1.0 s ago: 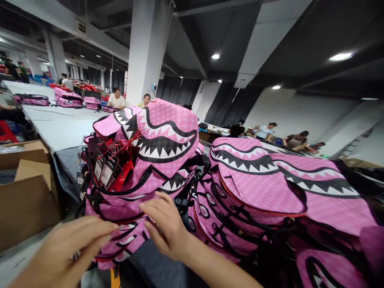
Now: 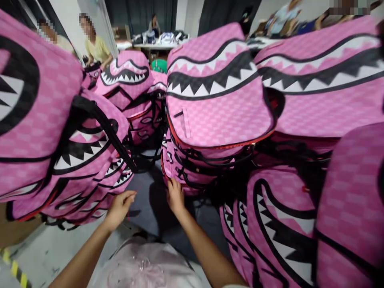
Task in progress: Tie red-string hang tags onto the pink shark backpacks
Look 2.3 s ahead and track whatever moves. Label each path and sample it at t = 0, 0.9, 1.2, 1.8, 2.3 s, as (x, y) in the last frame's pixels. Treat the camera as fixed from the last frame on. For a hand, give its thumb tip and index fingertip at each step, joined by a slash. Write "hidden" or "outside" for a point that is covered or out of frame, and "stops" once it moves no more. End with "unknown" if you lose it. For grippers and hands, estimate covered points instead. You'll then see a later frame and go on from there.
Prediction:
red-string hang tag: hidden (146, 203) (147, 205) (165, 197) (163, 197)
left hand: (134, 197)/(137, 195) (161, 188)/(163, 190) (165, 189)/(170, 192) (161, 192)/(166, 186) (164, 186)/(166, 188)
right hand: (169, 190)/(167, 182) (178, 197)/(176, 191) (175, 194)/(173, 193) (176, 197)/(175, 200) (169, 194)/(171, 197)

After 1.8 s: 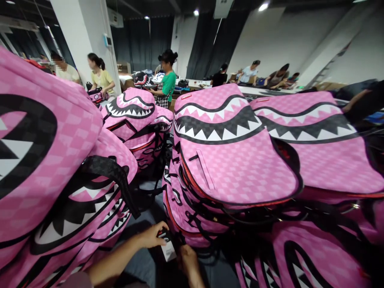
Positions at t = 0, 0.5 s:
left hand: (164, 241)/(168, 232) (167, 233)/(170, 236)

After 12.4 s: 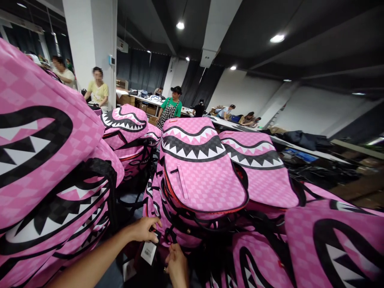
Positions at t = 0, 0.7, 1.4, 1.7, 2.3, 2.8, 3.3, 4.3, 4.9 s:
left hand: (156, 241)/(161, 229) (162, 241)/(163, 246) (160, 239)/(163, 244) (160, 239)/(163, 241) (159, 243)/(160, 243) (159, 241)/(159, 243) (159, 242)/(160, 242) (160, 240)/(162, 241) (160, 239)/(162, 240)
right hand: (172, 247)/(168, 251) (165, 241)/(165, 245) (164, 232)/(163, 235) (165, 233)/(164, 235) (163, 235)/(163, 237) (163, 236)/(162, 239) (164, 235)/(163, 237) stops

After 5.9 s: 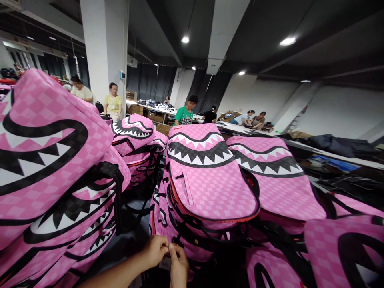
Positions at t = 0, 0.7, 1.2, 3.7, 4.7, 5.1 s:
left hand: (166, 250)/(168, 252) (162, 253)/(167, 248) (151, 268)/(156, 266) unknown

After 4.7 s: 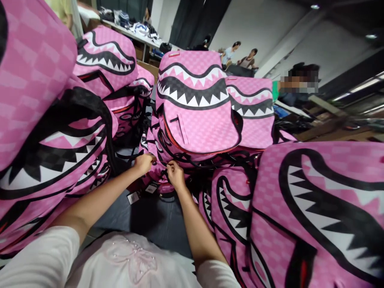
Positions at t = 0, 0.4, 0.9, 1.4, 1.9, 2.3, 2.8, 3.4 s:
red-string hang tag: (137, 184) (138, 185) (138, 182) (156, 172) (157, 172) (157, 175) stops
left hand: (152, 162)/(157, 163) (158, 161)/(163, 162) (164, 161)/(163, 160) (162, 163)/(163, 164) (163, 168)/(164, 169) (163, 168)/(164, 168) (162, 169)/(163, 170) (162, 168)/(162, 170)
right hand: (169, 166)/(167, 166) (172, 168)/(169, 170) (168, 175)/(166, 175) (168, 171)/(169, 171) (166, 166)/(168, 167) (166, 165)/(167, 166) stops

